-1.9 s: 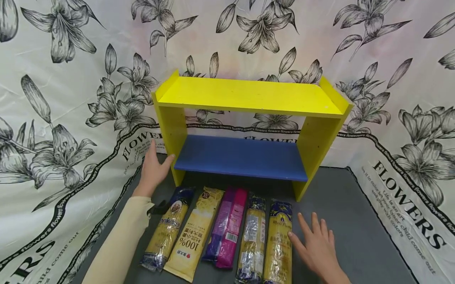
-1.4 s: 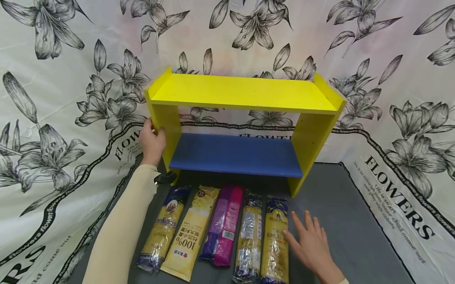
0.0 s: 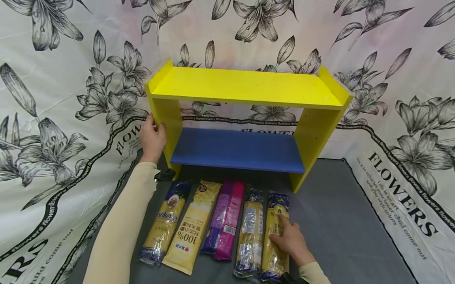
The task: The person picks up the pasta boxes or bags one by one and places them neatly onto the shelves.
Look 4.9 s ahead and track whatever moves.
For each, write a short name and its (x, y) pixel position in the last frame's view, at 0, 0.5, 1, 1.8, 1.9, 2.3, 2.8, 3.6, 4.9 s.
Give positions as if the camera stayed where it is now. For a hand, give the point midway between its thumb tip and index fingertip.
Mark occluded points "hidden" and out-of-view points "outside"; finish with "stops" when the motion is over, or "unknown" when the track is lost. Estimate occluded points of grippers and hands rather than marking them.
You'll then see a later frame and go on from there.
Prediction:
yellow spaghetti bag with navy ends: (276, 236) (277, 235) (276, 220) (225, 107) (218, 101) (212, 92) (212, 92) (180, 84) (172, 84)
right hand: (278, 224) (282, 223) (276, 203) (230, 87) (227, 83) (228, 76) (207, 108) (176, 100) (259, 138)

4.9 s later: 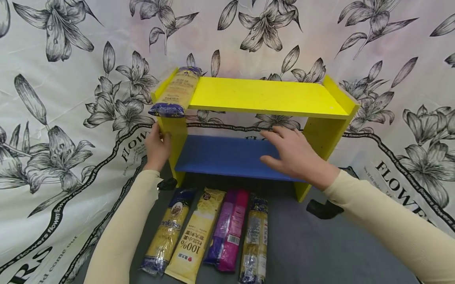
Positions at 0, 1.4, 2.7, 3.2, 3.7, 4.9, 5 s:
clear spaghetti bag with white labels: (255, 240) (254, 237) (260, 240) (269, 242) (276, 223) (254, 97) (252, 97)
right hand: (264, 146) (252, 238) (263, 244) (272, 244) (278, 221) (258, 88) (257, 88)

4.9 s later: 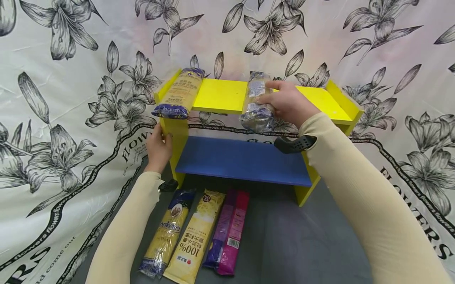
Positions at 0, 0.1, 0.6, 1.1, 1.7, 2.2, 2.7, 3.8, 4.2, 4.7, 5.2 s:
clear spaghetti bag with white labels: (258, 100) (256, 99) (255, 100) (249, 97) (209, 94) stops
right hand: (263, 91) (262, 91) (261, 98) (247, 112) (206, 110) (204, 110) (251, 131) (251, 223) (234, 224) (227, 224) (230, 225)

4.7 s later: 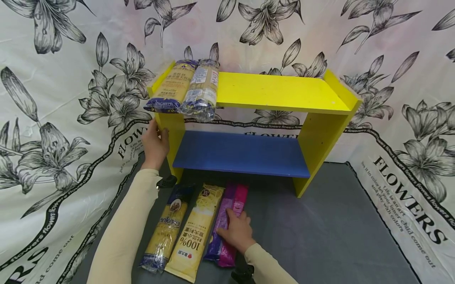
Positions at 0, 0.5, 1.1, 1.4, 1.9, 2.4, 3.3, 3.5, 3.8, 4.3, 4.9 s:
pink and purple pasta bag: (228, 225) (230, 224) (240, 231) (249, 238) (262, 240) (279, 236) (271, 113) (260, 94) (248, 94) (238, 94) (237, 94)
right hand: (226, 217) (229, 219) (242, 230) (252, 235) (266, 242) (283, 235) (275, 110) (265, 88) (254, 81) (250, 82) (241, 102)

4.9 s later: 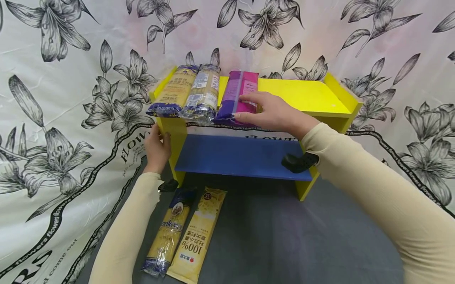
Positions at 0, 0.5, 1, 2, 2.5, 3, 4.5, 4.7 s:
right hand: (242, 106) (241, 109) (237, 107) (281, 143) (266, 182) (230, 209) (200, 222) (202, 223)

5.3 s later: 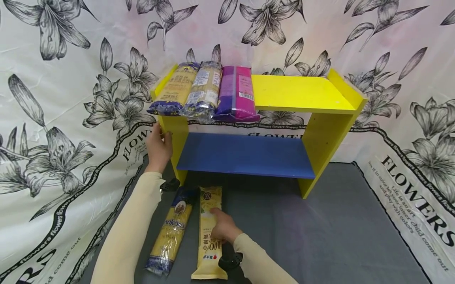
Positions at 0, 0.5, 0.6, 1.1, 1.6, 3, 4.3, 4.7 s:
pale yellow 100% pasta bag: (210, 233) (238, 243) (245, 245) (282, 247) (333, 231) (292, 100) (278, 95) (271, 94)
right hand: (215, 222) (243, 238) (250, 241) (288, 243) (341, 221) (297, 85) (277, 102) (272, 100)

